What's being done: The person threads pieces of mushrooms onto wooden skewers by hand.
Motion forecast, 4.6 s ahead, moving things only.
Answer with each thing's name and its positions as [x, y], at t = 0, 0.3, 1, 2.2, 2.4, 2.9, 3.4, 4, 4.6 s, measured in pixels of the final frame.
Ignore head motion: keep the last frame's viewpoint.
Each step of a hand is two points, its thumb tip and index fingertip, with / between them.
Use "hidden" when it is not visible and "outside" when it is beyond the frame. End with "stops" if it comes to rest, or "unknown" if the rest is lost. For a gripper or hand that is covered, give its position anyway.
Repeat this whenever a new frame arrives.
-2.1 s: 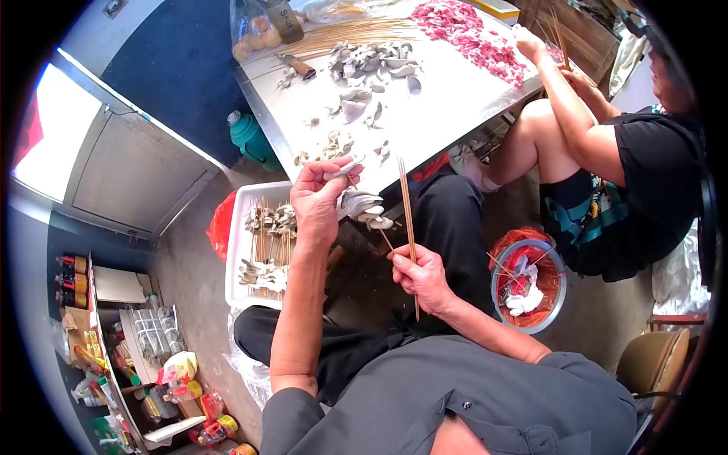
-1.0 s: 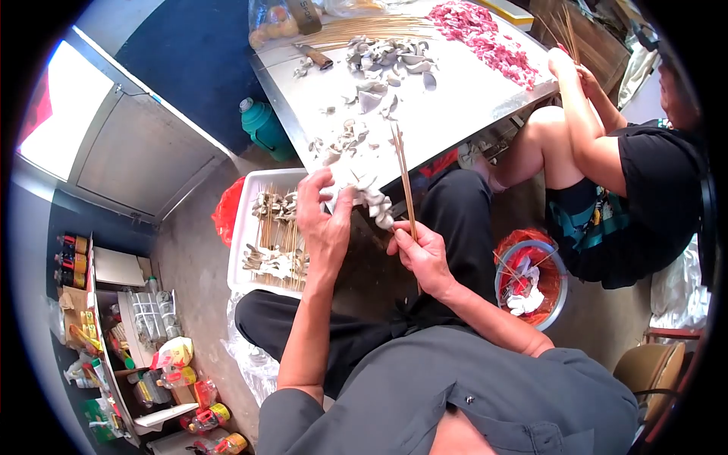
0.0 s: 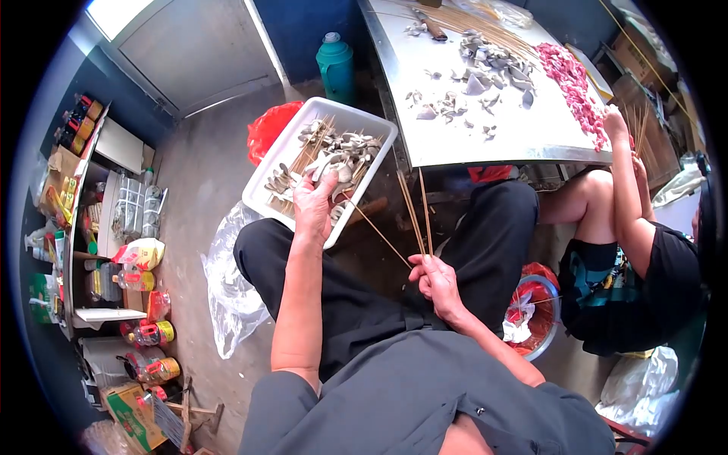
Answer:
bunch of wooden skewers: [419, 227] [396, 237] [384, 241] [392, 235] [393, 234] [401, 230] [410, 228] stops
skewer loaded with mushrooms: [331, 177] [321, 185] [324, 183] [330, 183] [332, 182] [342, 182] [358, 188] [369, 196] [367, 205]
left hand: [333, 171]/[329, 159] [328, 185]/[323, 173] [329, 184]/[322, 171] [332, 184]/[326, 171] [335, 184]/[327, 170] [349, 188]/[342, 173] [355, 185]/[358, 175] [355, 186]/[357, 182] [350, 191]/[351, 185]
right hand: [428, 256]/[411, 262] [406, 267]/[398, 267] [397, 275]/[400, 272] [399, 268]/[400, 271] [400, 267]/[401, 271] [402, 266]/[403, 271] [406, 263]/[408, 267] unknown

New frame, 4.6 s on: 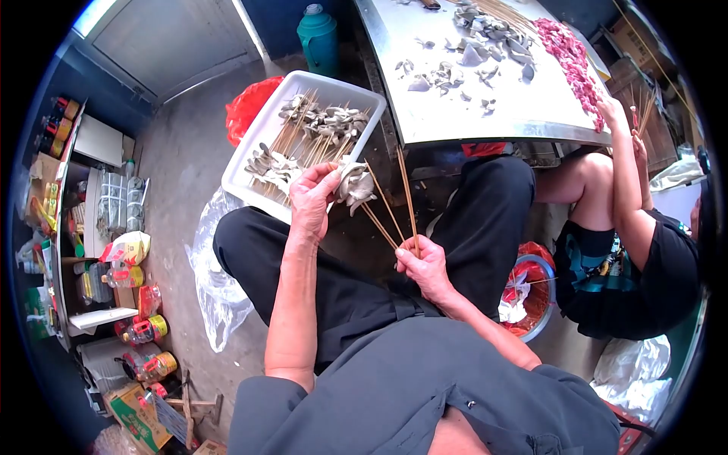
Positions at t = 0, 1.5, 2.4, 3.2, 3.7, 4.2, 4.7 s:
bunch of wooden skewers: [406, 212] [385, 203] [391, 207] [368, 190] [368, 191] [364, 196] [362, 211]
skewer loaded with mushrooms: [355, 185] [363, 204] [363, 190] [318, 110] [306, 109] stops
left hand: [336, 172]/[336, 165] [353, 184]/[353, 191] [357, 182]/[354, 171] [322, 107]/[317, 91] [313, 128]/[312, 119] [307, 132]/[300, 113] [359, 187]/[364, 185]
right hand: [399, 249]/[401, 254] [381, 233]/[377, 233] [386, 226]/[380, 234] [376, 225]/[373, 237] [375, 222]/[370, 232] [381, 227]/[374, 237] [373, 233]/[365, 244]

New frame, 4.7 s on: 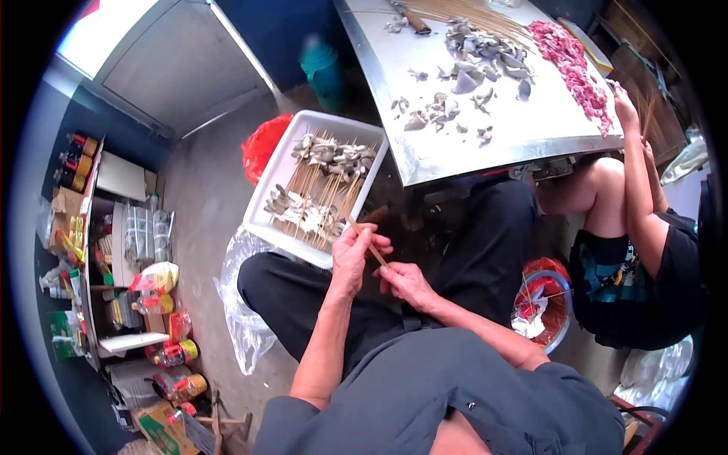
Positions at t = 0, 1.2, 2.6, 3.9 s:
bunch of wooden skewers: [372, 248] [385, 239] stops
pile of oyster mushroom pieces: [487, 52] [508, 49] [512, 47] [490, 75]
left hand: [367, 227]/[372, 223] [518, 68]/[519, 65] [480, 70]/[470, 70] [486, 65]/[483, 60]
right hand: [383, 267]/[377, 277] [403, 264]/[406, 261] [395, 265]/[395, 269] [395, 265]/[392, 270]

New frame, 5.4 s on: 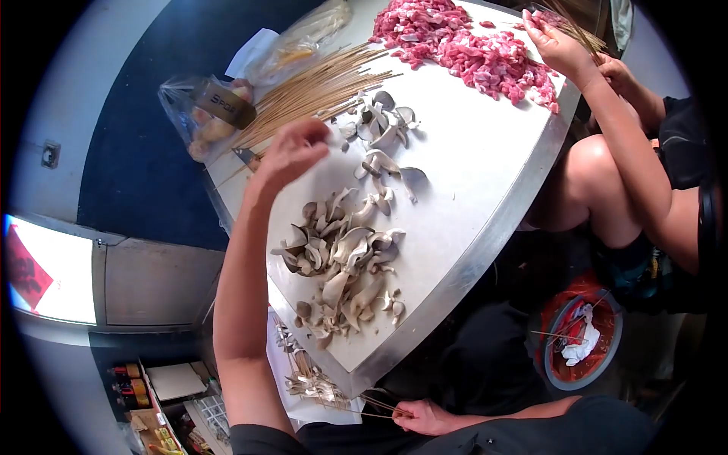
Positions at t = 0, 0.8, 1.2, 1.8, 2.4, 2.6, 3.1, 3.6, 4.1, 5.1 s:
bunch of wooden skewers: [379, 406] [378, 407] [378, 404] [380, 396] [379, 401] [376, 403] [380, 410] [381, 410] [391, 400] [402, 391]
pile of oyster mushroom pieces: [344, 245] [344, 259] [337, 250] stops
oyster mushroom piece: hidden hidden hidden hidden [276, 353] [281, 385] [322, 418] [321, 423] [380, 410] [387, 405]
left hand: [322, 141]/[319, 135] [360, 202]/[353, 185] [280, 258]/[276, 243] [336, 266]/[331, 256] [271, 358]/[269, 351] [274, 389]/[271, 381] [309, 418]/[316, 412] [312, 426]/[309, 420] [346, 422]/[345, 421] [316, 324]/[309, 320]
right hand: [394, 420]/[397, 419] [395, 422]/[398, 423] [396, 420]/[398, 421] [406, 414]/[409, 415] [406, 419]/[404, 418] [408, 426]/[403, 423] [408, 435]/[405, 433] [409, 437]/[406, 434] [413, 431]/[409, 427] [423, 425]/[419, 422]

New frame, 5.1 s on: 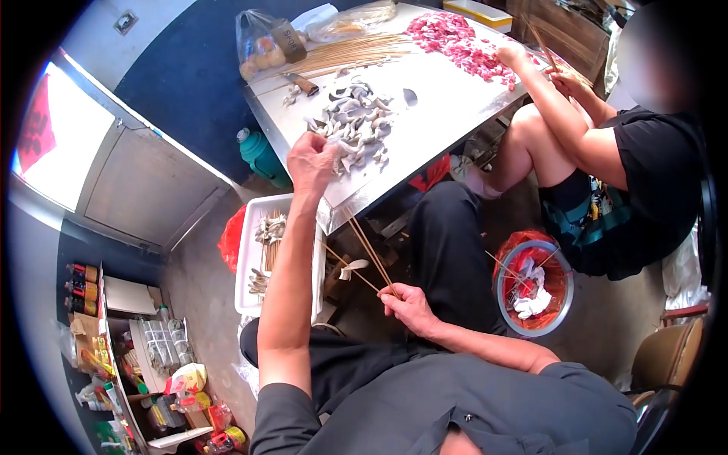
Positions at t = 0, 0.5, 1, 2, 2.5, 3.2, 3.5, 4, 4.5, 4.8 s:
bunch of wooden skewers: [371, 253] [381, 245] [375, 251] [397, 236] [401, 236] [397, 240] [399, 238] [402, 234] stops
oyster mushroom piece: [354, 267] [360, 261] [354, 266] [371, 247] [378, 247] [374, 249] [376, 248] [379, 244] stops
oyster mushroom piece: [331, 148] [303, 208] [310, 235] [364, 242] [371, 242] [367, 243] [369, 242] [373, 238] stops
oyster mushroom piece: hidden hidden hidden hidden [338, 153] [340, 209] [344, 211] [359, 214] [367, 232] [369, 232]
left hand: [330, 146]/[324, 147] [297, 197]/[297, 194] [304, 233]/[303, 228] [324, 198]/[325, 196] [337, 165]/[334, 161] [338, 209]/[338, 204] [339, 215]/[340, 208] [351, 225]/[354, 213] [336, 154]/[329, 136] [339, 161]/[333, 148]
right hand: [384, 297]/[380, 298] [388, 295]/[382, 295] [384, 298]/[380, 299] [394, 285]/[389, 286] [399, 285]/[394, 286] [395, 287]/[390, 287] [396, 286]/[391, 286] [399, 282]/[392, 282] stops

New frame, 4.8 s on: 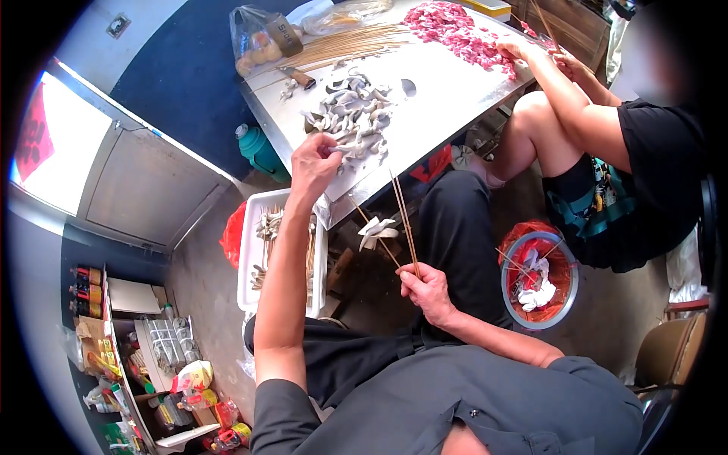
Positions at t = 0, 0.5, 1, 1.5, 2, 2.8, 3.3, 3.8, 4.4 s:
bunch of wooden skewers: [405, 224] [402, 227] [400, 228] [398, 229] [395, 235] [417, 218] [410, 221] [404, 226] [403, 228]
oyster mushroom piece: [383, 234] [379, 237] [378, 239] [376, 242] [373, 247] [392, 228] [385, 233] [380, 239] [380, 241]
oyster mushroom piece: [377, 229] [372, 232] [371, 234] [369, 236] [366, 242] hidden hidden hidden hidden
oyster mushroom piece: [370, 225] [364, 228] [362, 231] [360, 234] [357, 239] hidden hidden hidden hidden
oyster mushroom piece: [339, 148] [327, 173] [327, 198] [331, 206] [335, 222] [373, 218] [366, 223] [360, 230] [360, 232]
oyster mushroom piece: hidden hidden hidden hidden hidden hidden [331, 165] [336, 195] [348, 207]
left hand: [337, 154]/[331, 141] [323, 178]/[322, 162] [319, 191]/[323, 190] [321, 196]/[330, 196] [327, 208]/[332, 210] [366, 146]/[359, 142] [324, 157]/[326, 153] [330, 190]/[337, 186] [341, 200]/[350, 204]

